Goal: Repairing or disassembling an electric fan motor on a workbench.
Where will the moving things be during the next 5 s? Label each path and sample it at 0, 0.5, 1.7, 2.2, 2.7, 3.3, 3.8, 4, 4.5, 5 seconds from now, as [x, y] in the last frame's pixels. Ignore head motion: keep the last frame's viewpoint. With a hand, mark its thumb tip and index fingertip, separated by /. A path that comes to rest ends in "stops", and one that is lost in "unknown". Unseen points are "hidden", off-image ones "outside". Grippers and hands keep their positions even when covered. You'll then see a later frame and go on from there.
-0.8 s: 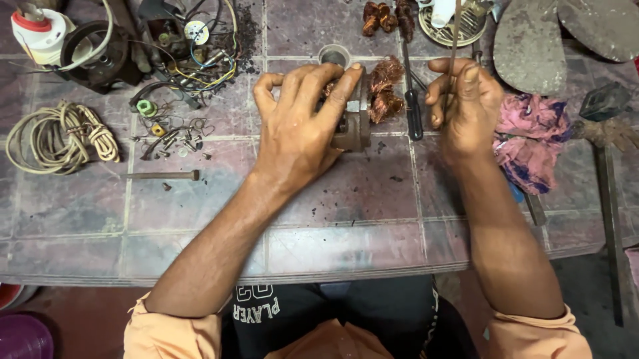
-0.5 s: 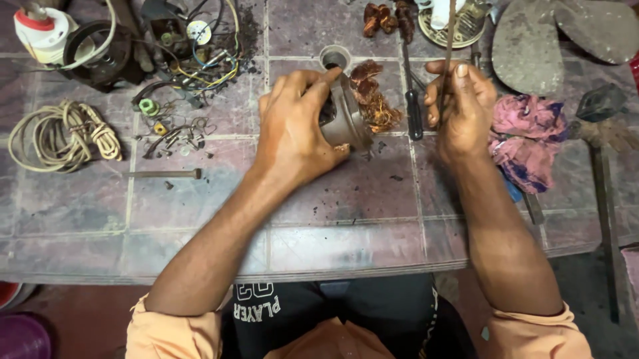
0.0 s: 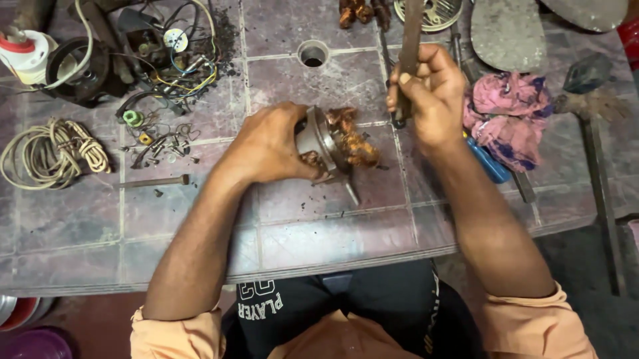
metal fan motor stator with copper windings: [327, 145] [332, 148] [336, 146] [333, 145] [333, 145] [330, 148] [334, 153] [337, 151] [342, 150] [335, 147]
long rusty hacksaw blade: [409, 48] [370, 110] [378, 192] [356, 161] [342, 145] [368, 180] [370, 180] [340, 144] [346, 144] [341, 138]
left hand: [316, 174]/[307, 117] [329, 209]/[309, 104] [348, 185]/[304, 129] [340, 179]/[299, 126] [332, 169]/[295, 131] [326, 177]/[293, 135] [329, 177]/[297, 135] [328, 176]/[299, 133] [329, 180]/[302, 132] [324, 174]/[300, 130]
right hand: [407, 76]/[406, 58] [419, 216]/[421, 183] [428, 261]/[435, 255] [417, 228]/[425, 228] [391, 198]/[398, 198] [434, 243]/[438, 240] [432, 231]/[437, 230] [379, 195]/[381, 192] [396, 193]/[397, 192] [378, 189]/[383, 189]

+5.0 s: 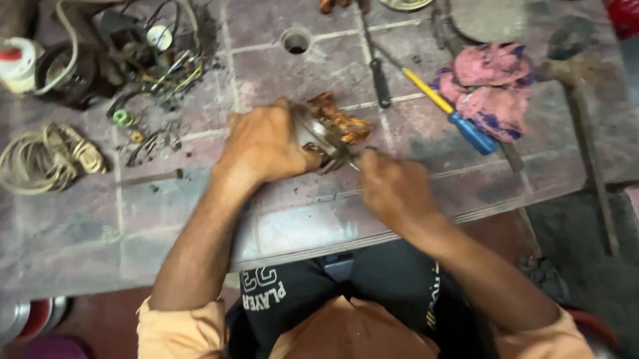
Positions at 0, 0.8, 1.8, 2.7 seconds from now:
long rusty hacksaw blade: [327, 125] [379, 168] [355, 156] [372, 162]
right hand: [368, 171]/[373, 171] [444, 215]/[449, 213] [411, 211]/[410, 190] [433, 211]/[434, 205]

